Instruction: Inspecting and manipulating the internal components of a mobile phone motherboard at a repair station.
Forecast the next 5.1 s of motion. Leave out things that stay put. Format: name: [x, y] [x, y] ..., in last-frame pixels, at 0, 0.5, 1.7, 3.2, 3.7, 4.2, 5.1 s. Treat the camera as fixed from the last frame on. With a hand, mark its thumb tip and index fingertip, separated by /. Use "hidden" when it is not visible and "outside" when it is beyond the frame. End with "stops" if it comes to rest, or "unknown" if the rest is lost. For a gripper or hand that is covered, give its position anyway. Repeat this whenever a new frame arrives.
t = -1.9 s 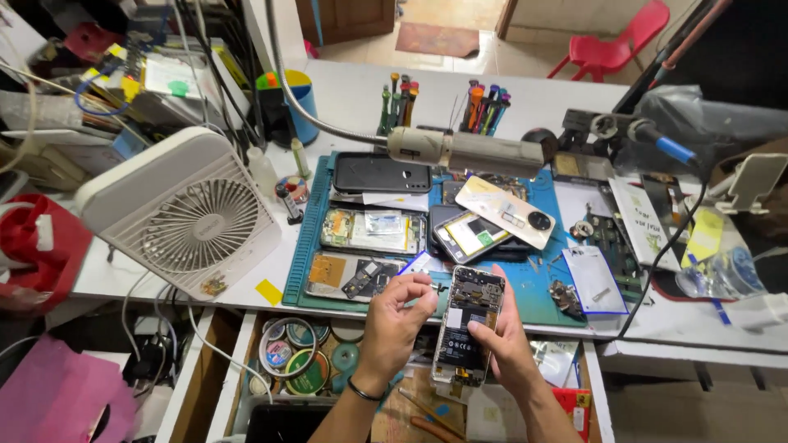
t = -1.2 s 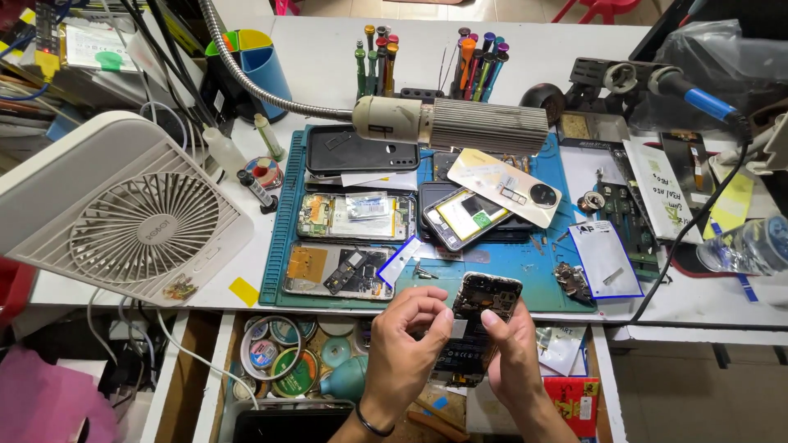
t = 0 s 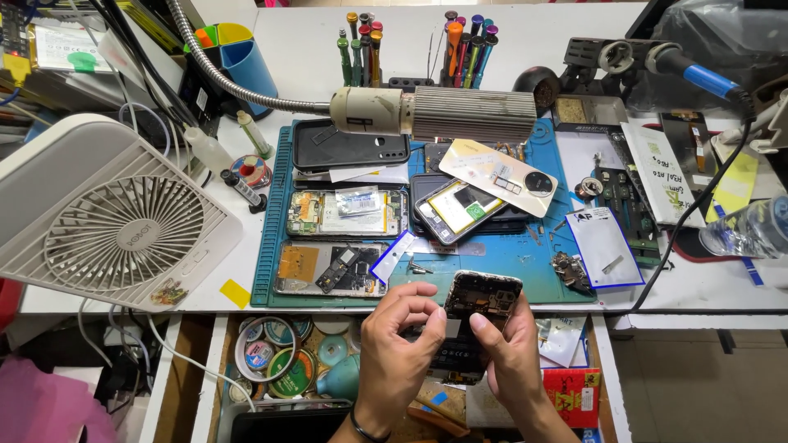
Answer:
opened phone with exposed motherboard and black battery: [470, 326] [469, 328] [468, 330] [471, 342] stops
left hand: [440, 311]/[442, 320] [439, 312]/[441, 323] [438, 312]/[440, 324] [447, 330]/[447, 336] stops

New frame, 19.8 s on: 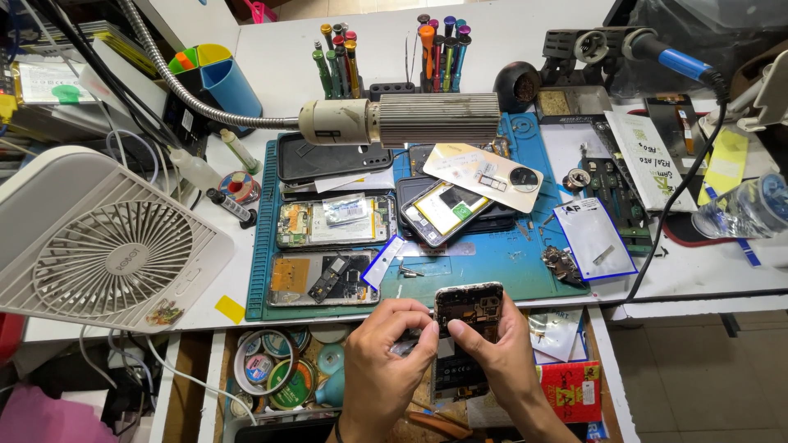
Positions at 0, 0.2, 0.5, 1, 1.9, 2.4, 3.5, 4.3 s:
left hand: [433, 324]/[434, 333] [434, 326]/[436, 334] [435, 326]/[436, 334] [435, 324]/[434, 335] [426, 319]/[430, 317] [437, 322]/[438, 312] [436, 321]/[442, 310] [437, 319]/[448, 306]
right hand: [450, 323]/[460, 297] [447, 321]/[459, 296] [449, 320]/[459, 299] [449, 319]/[459, 299] [457, 313]/[458, 291] [462, 309]/[469, 286] [462, 307]/[468, 286] [469, 314]/[471, 278]

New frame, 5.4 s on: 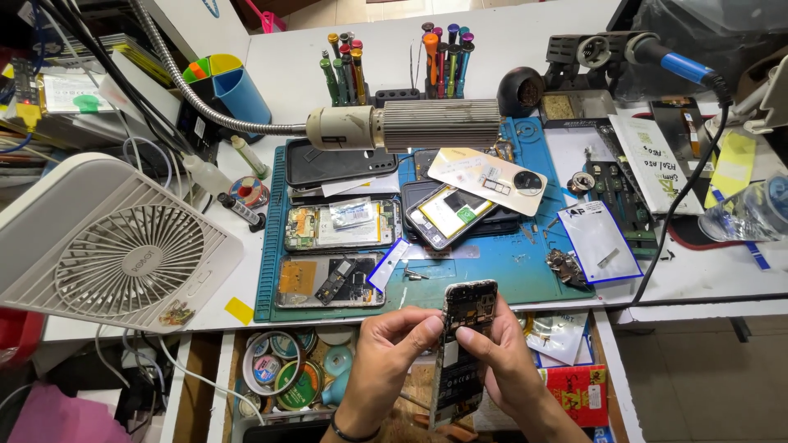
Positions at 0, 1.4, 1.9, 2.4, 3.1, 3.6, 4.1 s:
left hand: [441, 323]/[447, 317] [444, 328]/[447, 333] [448, 333]/[451, 336] [447, 336]/[450, 332] stops
right hand: [459, 333]/[459, 290] [450, 344]/[451, 299] [449, 350]/[453, 309] [446, 350]/[452, 312] [444, 348]/[451, 301] [444, 355]/[443, 302] [443, 353]/[443, 300]

